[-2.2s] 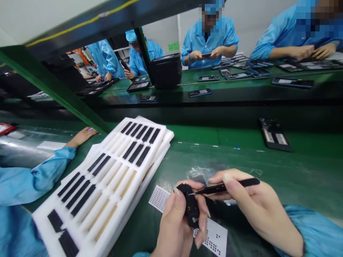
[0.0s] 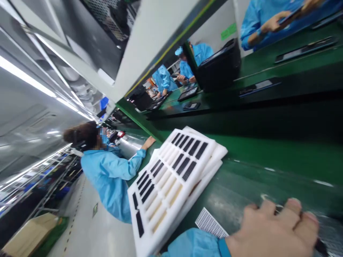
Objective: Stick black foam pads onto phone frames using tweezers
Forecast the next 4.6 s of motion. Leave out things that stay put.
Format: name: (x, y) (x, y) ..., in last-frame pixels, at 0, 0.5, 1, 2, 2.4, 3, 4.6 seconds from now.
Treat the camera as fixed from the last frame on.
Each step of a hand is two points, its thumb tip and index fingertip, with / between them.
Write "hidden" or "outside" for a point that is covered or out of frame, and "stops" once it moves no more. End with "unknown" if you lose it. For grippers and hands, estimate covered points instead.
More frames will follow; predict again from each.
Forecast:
bunch of flat black pads: hidden hidden outside outside (235, 224) hidden hidden
white sheet of black foam dots: (213, 226) (213, 226) (213, 226) (213, 226) (213, 226) outside (240, 252)

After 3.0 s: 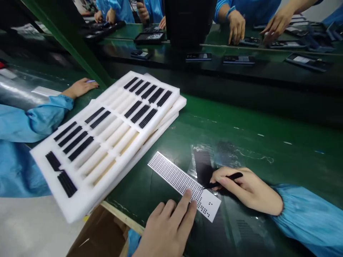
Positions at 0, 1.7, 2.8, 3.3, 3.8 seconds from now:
black tweezers: (223, 180) hidden hidden hidden (337, 229)
white sheet of black foam dots: (182, 185) (178, 176) hidden hidden (180, 179)
left hand: (174, 221)/(193, 201) (170, 198)/(198, 189) unknown

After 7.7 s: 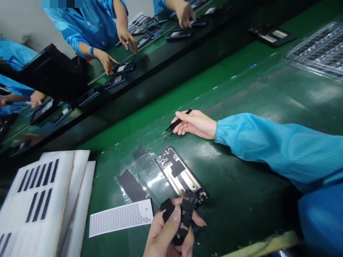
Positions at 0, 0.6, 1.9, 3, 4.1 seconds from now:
black tweezers: (177, 122) (177, 123) (178, 122) (178, 121) (191, 163)
bunch of flat black pads: hidden (191, 218) (189, 201) (197, 211) hidden
right hand: (174, 113)/(173, 123) (174, 112)/(174, 123) (176, 115)/(173, 122) (178, 114)/(173, 120) (188, 167)/(196, 165)

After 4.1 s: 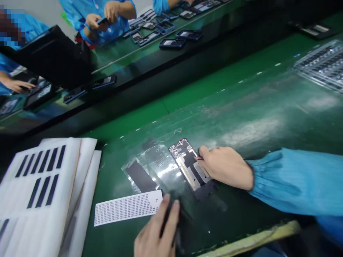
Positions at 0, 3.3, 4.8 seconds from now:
black tweezers: (200, 158) hidden (96, 167)
bunch of flat black pads: hidden (155, 235) (100, 200)
black and silver phone frame: (191, 168) (283, 212) (190, 172)
left hand: (161, 227)/(176, 205) (146, 237)/(154, 221) (102, 196)/(112, 185)
right hand: (198, 160)/(206, 159) (265, 183)/(257, 197) (87, 162)/(91, 169)

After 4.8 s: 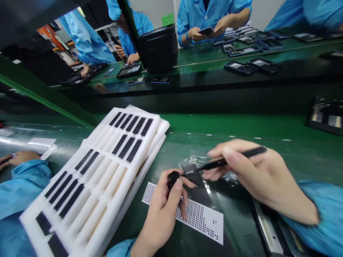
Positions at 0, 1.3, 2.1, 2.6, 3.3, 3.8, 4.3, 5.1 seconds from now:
black tweezers: (225, 161) (228, 141) (229, 140) (267, 156) (269, 168) (243, 134) (231, 202) (232, 212)
bunch of flat black pads: (174, 183) (201, 168) (208, 170) (215, 173) (218, 179) (165, 175) hidden hidden
left hand: (179, 181)/(184, 175) (189, 172)/(199, 156) (191, 165)/(205, 152) (222, 173)/(232, 162) (219, 178)/(232, 166) (170, 177)/(170, 162) (174, 248)/(200, 222) (183, 249)/(204, 219)
right hand: (219, 152)/(207, 157) (225, 132)/(222, 141) (226, 133)/(221, 143) (259, 149)/(249, 155) (262, 162)/(245, 168) (239, 122)/(235, 133) (223, 200)/(224, 206) (226, 214)/(219, 215)

